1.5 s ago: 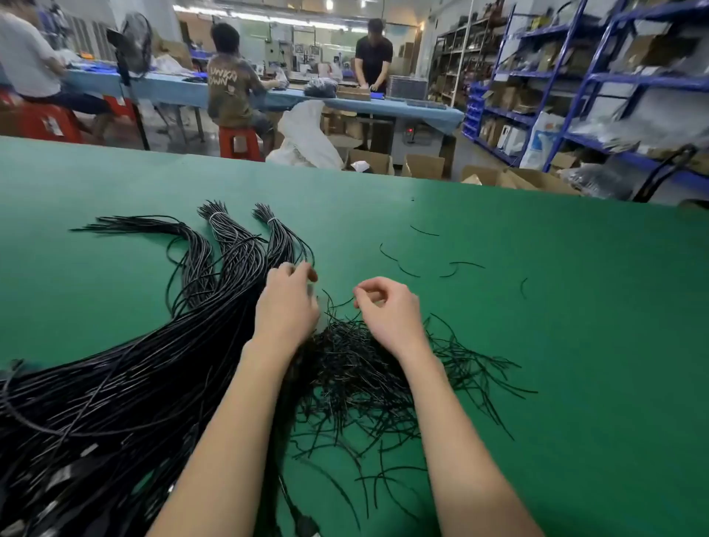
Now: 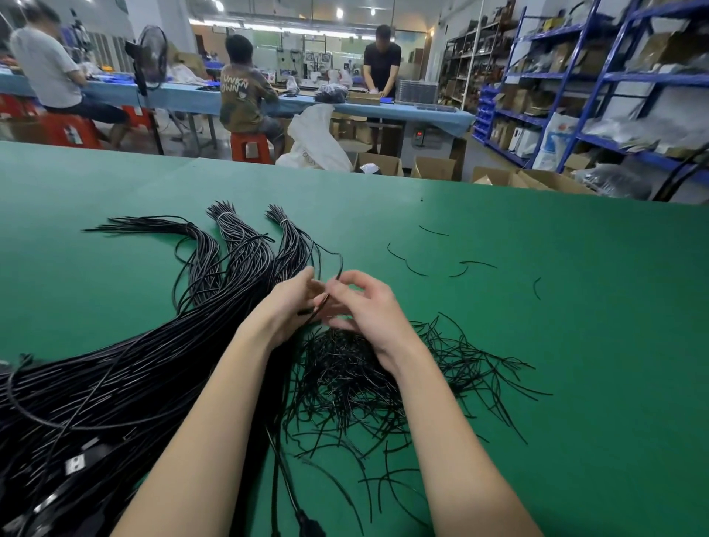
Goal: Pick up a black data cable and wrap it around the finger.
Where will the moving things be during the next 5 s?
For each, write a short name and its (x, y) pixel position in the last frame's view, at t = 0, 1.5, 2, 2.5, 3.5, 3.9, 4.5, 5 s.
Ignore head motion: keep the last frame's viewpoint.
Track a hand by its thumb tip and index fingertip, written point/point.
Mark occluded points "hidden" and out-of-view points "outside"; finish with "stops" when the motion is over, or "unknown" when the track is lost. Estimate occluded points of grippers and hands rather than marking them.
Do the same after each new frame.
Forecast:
black USB data cable: (330, 290) (441, 247) (387, 306) (365, 300) (363, 297) (362, 297) (351, 275) (360, 277)
left hand: (315, 272)/(332, 287) (411, 223)/(425, 216) (361, 228)/(392, 217) (374, 225)/(429, 251) (378, 247)/(425, 282) (376, 253)/(406, 280) (349, 228)/(401, 257) (352, 236)/(390, 262)
right hand: (325, 282)/(326, 288) (484, 249)/(477, 253) (384, 297)/(376, 312) (369, 312)/(390, 336) (393, 296)/(402, 306) (373, 251)/(383, 262) (368, 303)/(394, 321) (388, 263)/(381, 259)

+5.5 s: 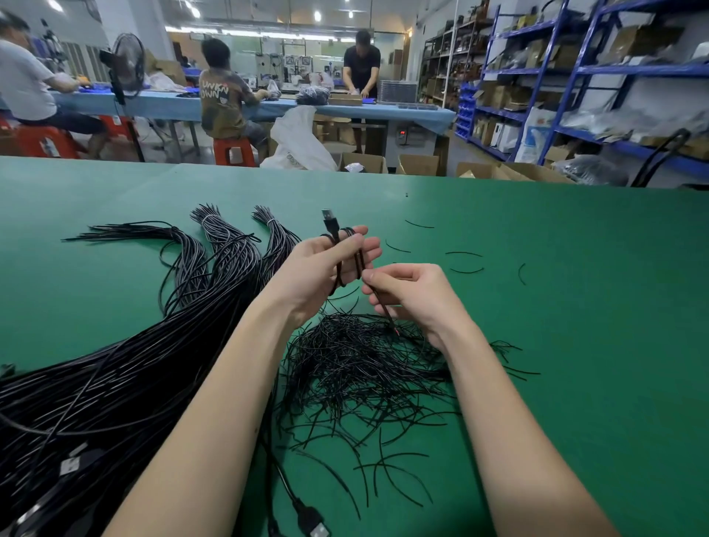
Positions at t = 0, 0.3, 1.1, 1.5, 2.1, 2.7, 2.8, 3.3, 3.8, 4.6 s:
black USB data cable: (348, 261) (346, 264) (352, 277) (367, 290) (378, 282) (373, 276) (376, 274) (385, 282) (396, 278) (378, 265)
left hand: (362, 241)/(368, 234) (356, 243)/(365, 237) (368, 250)/(384, 256) (395, 277)/(405, 285) (385, 256)/(398, 270) (389, 274)/(407, 277) (385, 271)/(408, 275) (389, 274)/(398, 289) (396, 279)/(395, 294) (373, 271)/(382, 289)
right hand: (363, 274)/(364, 283) (366, 288)/(369, 289) (372, 275)/(385, 273) (361, 258)/(358, 266) (381, 258)/(382, 258) (381, 245)/(377, 262) (376, 245)/(375, 270) (383, 255)/(379, 279) (399, 264)/(395, 279) (410, 248)/(402, 270)

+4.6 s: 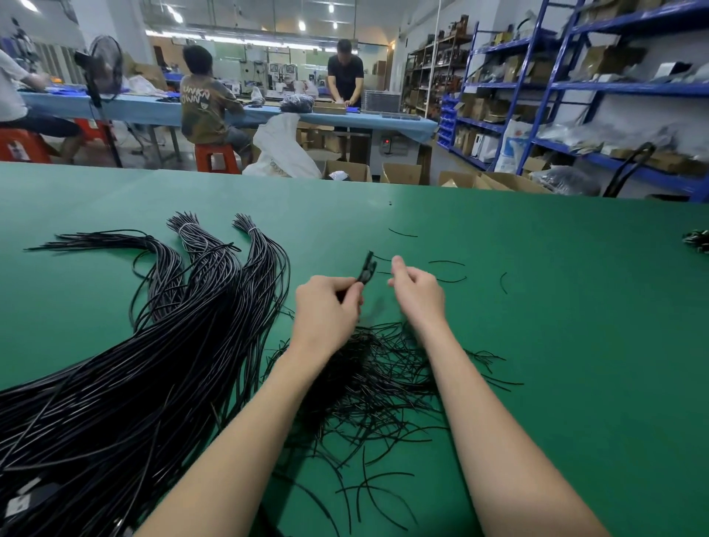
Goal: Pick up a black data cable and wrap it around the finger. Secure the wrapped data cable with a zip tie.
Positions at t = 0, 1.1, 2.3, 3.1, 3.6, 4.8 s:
black USB data cable: (361, 277) (317, 250) (334, 262) (348, 263) stops
short black zip tie: hidden hidden (354, 308) (343, 268) (354, 271) (354, 275)
left hand: (356, 283)/(365, 301) (315, 261)/(321, 262) (335, 271)/(338, 273) (346, 277)/(354, 277) (351, 273)/(355, 270) (348, 261)/(355, 263)
right hand: (394, 258)/(386, 280) (362, 306)/(365, 296) (359, 304)/(358, 304) (356, 276)/(345, 271) (359, 281)/(361, 280) (356, 285)/(350, 285)

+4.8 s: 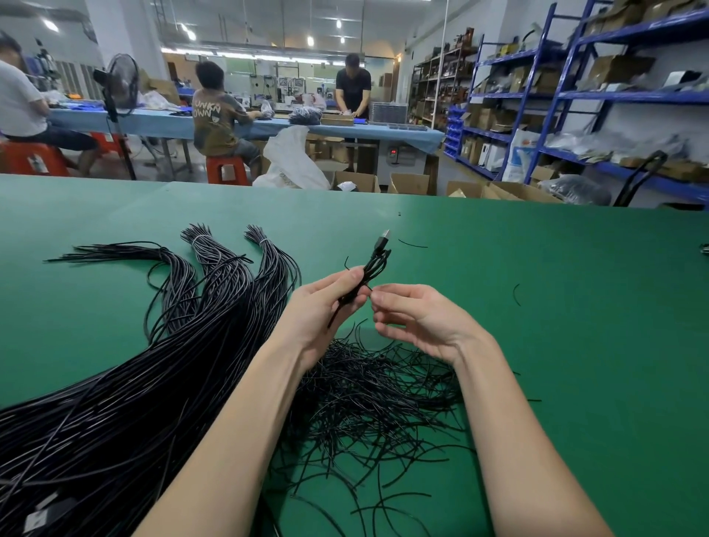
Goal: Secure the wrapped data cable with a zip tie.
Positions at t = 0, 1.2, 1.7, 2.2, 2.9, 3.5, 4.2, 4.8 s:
black USB data cable: (366, 277) (385, 340) (365, 295) (352, 291) (358, 282) (354, 280) (359, 269) (357, 270)
short black zip tie: (368, 288) (372, 320) (364, 291) (370, 289) (362, 283) (356, 281) (363, 274) (365, 275)
left hand: (361, 275)/(368, 276) (377, 338)/(372, 334) (369, 294)/(357, 294) (376, 293)/(373, 291) (359, 288)/(362, 291) (356, 285)/(359, 286) (360, 277)/(356, 269) (359, 278)/(358, 277)
right hand: (370, 298)/(363, 298) (366, 326)/(370, 329) (370, 292)/(365, 293) (374, 293)/(371, 291) (368, 284)/(366, 286) (363, 284)/(358, 284) (366, 275)/(365, 279) (371, 283)/(367, 278)

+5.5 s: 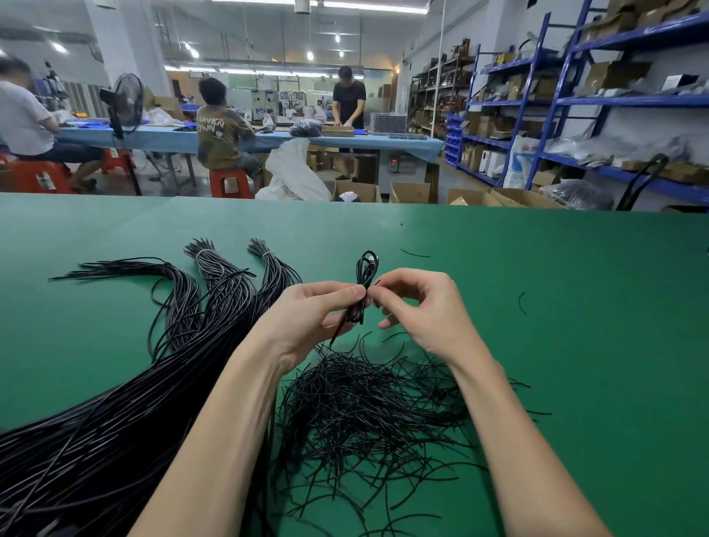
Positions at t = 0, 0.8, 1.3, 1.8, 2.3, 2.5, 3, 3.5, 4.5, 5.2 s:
black USB data cable: (361, 287) (366, 296) (382, 312) (363, 301) (365, 295) (365, 291) (357, 293) (359, 296) (355, 282) (373, 273)
short black zip tie: (367, 291) (370, 293) (382, 311) (368, 302) (370, 297) (370, 292) (362, 293) (367, 298) (361, 288) hidden
left hand: (362, 293)/(367, 296) (357, 292)/(362, 307) (367, 311)/(378, 292) (374, 309)/(370, 311) (366, 295)/(371, 301) (367, 293)/(368, 292) (359, 291)/(361, 297) (361, 294)/(366, 300) (357, 285)/(356, 282) (329, 296)/(335, 297)
right hand: (369, 288)/(369, 295) (376, 287)/(374, 293) (380, 310)/(379, 310) (371, 295)/(371, 303) (374, 303)/(373, 294) (375, 290)/(375, 297) (366, 291)/(364, 293) (370, 301)/(367, 312) (366, 290)/(362, 303) (371, 280)/(377, 282)

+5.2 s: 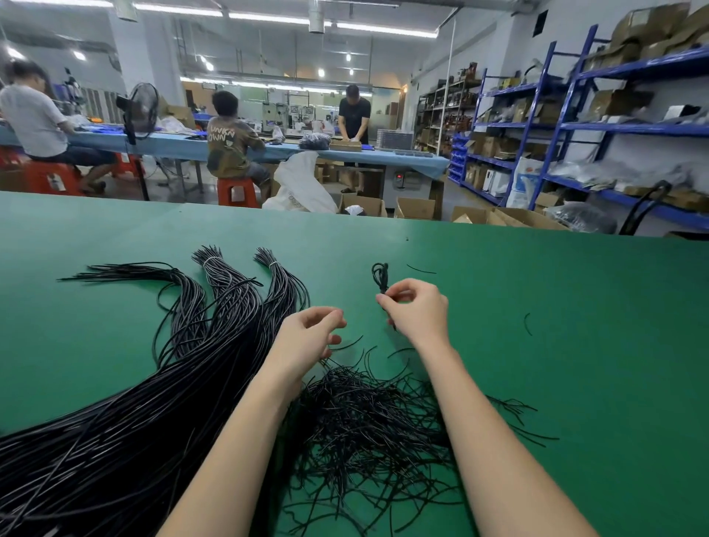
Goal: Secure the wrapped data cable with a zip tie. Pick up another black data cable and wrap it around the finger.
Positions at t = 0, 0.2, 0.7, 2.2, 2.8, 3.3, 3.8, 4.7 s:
black USB data cable: (383, 288) (375, 288) (379, 290) (384, 303) stops
black USB data cable: hidden hidden hidden (307, 335) (422, 309) (450, 303) (384, 361) (361, 368)
left hand: (338, 309)/(344, 310) (344, 317)/(349, 322) (349, 326)/(354, 332) (309, 309)/(320, 340) (311, 338)/(315, 332) (438, 326)/(463, 423) (360, 285)/(383, 282) (407, 324)/(436, 386)
right hand: (380, 294)/(386, 297) (372, 296)/(377, 296) (384, 294)/(381, 293) (304, 334)/(301, 337) (409, 277)/(404, 281) (475, 266)/(482, 272) (432, 366)/(442, 382) (394, 332)/(408, 359)

